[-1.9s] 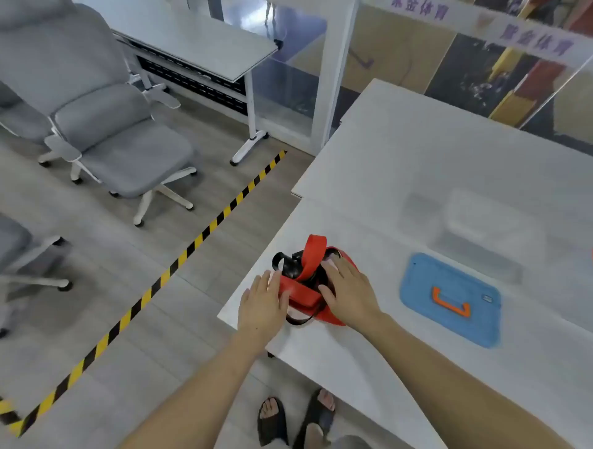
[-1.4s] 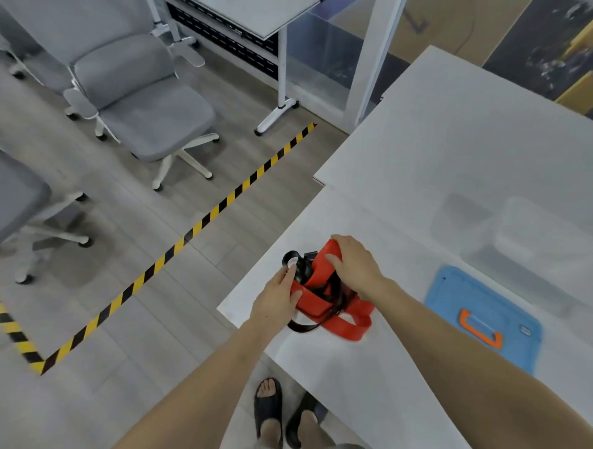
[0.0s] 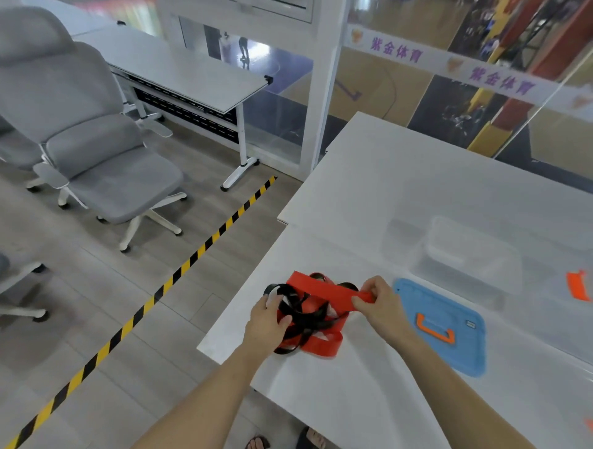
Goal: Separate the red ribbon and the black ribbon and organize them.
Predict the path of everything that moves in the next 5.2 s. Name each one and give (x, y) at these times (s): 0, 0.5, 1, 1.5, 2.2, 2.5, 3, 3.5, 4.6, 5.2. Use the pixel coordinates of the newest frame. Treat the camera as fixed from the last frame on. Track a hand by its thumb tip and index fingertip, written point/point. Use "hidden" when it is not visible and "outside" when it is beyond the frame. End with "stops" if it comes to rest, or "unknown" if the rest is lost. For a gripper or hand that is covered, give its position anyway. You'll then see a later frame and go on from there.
red ribbon: (322, 301) (306, 307) (308, 300) (316, 275) (330, 266) (341, 266) (351, 276) (341, 256) (331, 254) (347, 230)
black ribbon: (304, 317) (308, 320) (303, 314) (315, 312) (320, 326) (349, 349) stops
left hand: (287, 315)/(281, 294) (291, 324)/(294, 316) (288, 328)/(293, 318) (292, 310)/(292, 300) (287, 292)/(293, 293) (338, 290)/(324, 254) (327, 262)/(334, 266) (323, 253)/(328, 245) (317, 232)/(321, 226) (332, 278)/(325, 255)
right hand: (355, 302)/(363, 296) (332, 315)/(331, 298) (315, 296)/(326, 301) (333, 256)/(333, 255) (360, 241)/(359, 243) (359, 247)/(360, 250) (365, 252)/(381, 237) (379, 249)/(385, 225) (317, 258)/(336, 230) (344, 211)/(370, 190)

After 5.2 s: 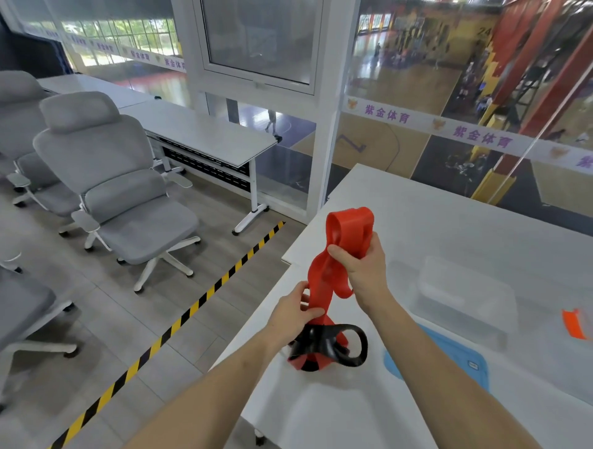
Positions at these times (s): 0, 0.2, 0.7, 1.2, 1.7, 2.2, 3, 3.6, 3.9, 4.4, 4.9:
red ribbon: (334, 264) (350, 266) (340, 288) (346, 284) (349, 282) (349, 269) (356, 291) (349, 350) (353, 374) (390, 354) (392, 324)
black ribbon: (324, 343) (324, 343) (318, 330) (314, 332) (314, 325) (291, 339) (300, 360) (297, 359) (288, 363) stops
left hand: (324, 308)/(318, 287) (314, 298)/(311, 287) (313, 288)/(316, 276) (318, 285)/(320, 273) (312, 344)/(309, 314) (286, 333)/(279, 344) (287, 382)/(296, 361) (286, 385)/(290, 370) (296, 402)/(302, 373) (346, 401)/(345, 352) (340, 364)/(336, 349)
right hand: (329, 246)/(351, 229) (345, 254)/(366, 243) (329, 299)/(348, 277) (327, 295)/(353, 277) (341, 276)/(355, 271) (347, 259)/(356, 250) (357, 270)/(361, 264) (335, 335)/(356, 320) (345, 357)/(364, 351) (388, 321)/(389, 324) (380, 319)/(405, 311)

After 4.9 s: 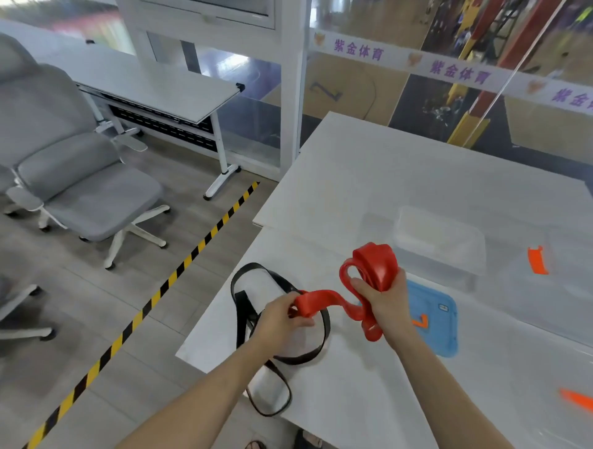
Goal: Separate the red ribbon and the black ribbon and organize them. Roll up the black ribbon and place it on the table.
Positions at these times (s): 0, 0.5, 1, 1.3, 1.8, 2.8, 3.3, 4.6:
red ribbon: (363, 282) (317, 282) (312, 279) (355, 315) (418, 398) (406, 414) (416, 409) (416, 409)
left hand: (313, 325)/(309, 311) (293, 271)/(292, 259) (295, 263)/(303, 255) (335, 289)/(343, 284) (398, 356)/(402, 353) (377, 381)/(359, 370) (368, 373)/(358, 360) (245, 353)/(248, 350)
right hand: (351, 279)/(377, 268) (316, 283)/(341, 262) (294, 301)/(331, 254) (344, 322)/(384, 292) (425, 393)/(455, 392) (429, 403)/(447, 375) (428, 395)/(432, 368) (266, 342)/(287, 324)

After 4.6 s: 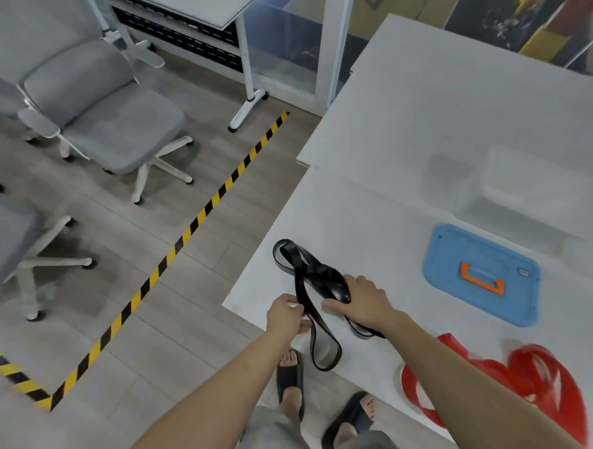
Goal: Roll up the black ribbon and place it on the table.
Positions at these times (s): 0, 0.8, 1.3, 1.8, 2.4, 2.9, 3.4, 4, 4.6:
black ribbon: (320, 282) (316, 289) (304, 290) (304, 288) outside outside outside outside outside
left hand: (298, 309)/(300, 306) (281, 304)/(289, 295) (269, 309)/(277, 300) (259, 304)/(268, 293) (462, 278)/(461, 236) outside outside outside outside
right hand: (324, 302)/(342, 281) (324, 306)/(340, 288) (310, 300)/(323, 279) (316, 289)/(318, 283) (533, 315)/(531, 294) outside outside outside outside

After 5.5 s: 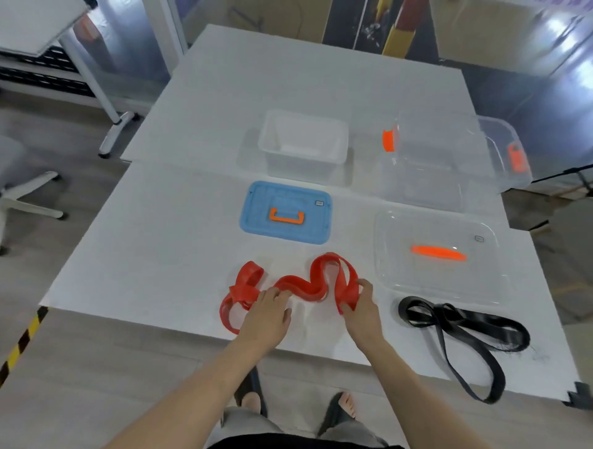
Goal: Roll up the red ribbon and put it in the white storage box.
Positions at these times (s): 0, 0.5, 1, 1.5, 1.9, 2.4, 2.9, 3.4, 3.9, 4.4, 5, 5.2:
red ribbon: (296, 287) (301, 297) (280, 271) (291, 265) (295, 265) (270, 224) (266, 201) (241, 190) (237, 187) (262, 154) (250, 137) (253, 126)
left hand: (290, 305)/(291, 290) (281, 230)/(285, 218) (305, 182)/(302, 160) (305, 183)/(294, 167) (311, 181)/(292, 166) (265, 117)/(233, 68) (205, 95)/(208, 92) (236, 130)/(225, 112) (232, 103)/(226, 85) (204, 24)/outside (201, 2)/outside outside
right hand: (347, 302)/(356, 284) (345, 235)/(351, 219) (318, 158)/(323, 140) (301, 155)/(308, 141) (307, 152)/(312, 136) (275, 173)/(286, 162) (253, 117)/(254, 100) (241, 114)/(241, 95) (251, 132)/(258, 111) (244, 108)/(262, 81) (244, 105)/(260, 76) (254, 102)/(267, 85)

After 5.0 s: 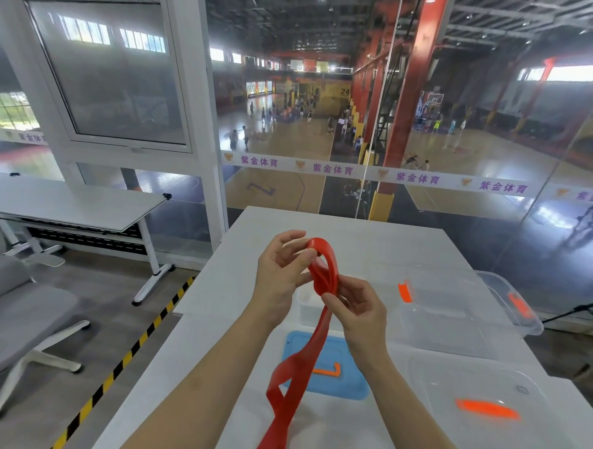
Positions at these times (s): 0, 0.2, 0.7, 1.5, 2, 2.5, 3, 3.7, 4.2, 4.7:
red ribbon: (322, 310) (323, 302) (322, 292) (328, 296) (324, 293) (328, 279) (335, 267) (340, 271) (339, 302) (342, 283)
left hand: (311, 249)/(306, 234) (303, 247)/(298, 230) (315, 269)/(312, 261) (330, 277)/(324, 254) (326, 283)/(325, 258) (322, 254)/(323, 243) (318, 242)/(319, 227) (322, 242)/(329, 233) (342, 303)/(342, 273) (337, 268)/(337, 252)
right hand: (326, 294)/(335, 277) (330, 291)/(338, 280) (335, 278)/(337, 264) (336, 295)/(342, 275) (333, 285)/(334, 267) (339, 293)/(340, 273) (346, 270)/(349, 257) (353, 277)/(351, 261) (339, 303)/(339, 282) (350, 296)/(353, 273)

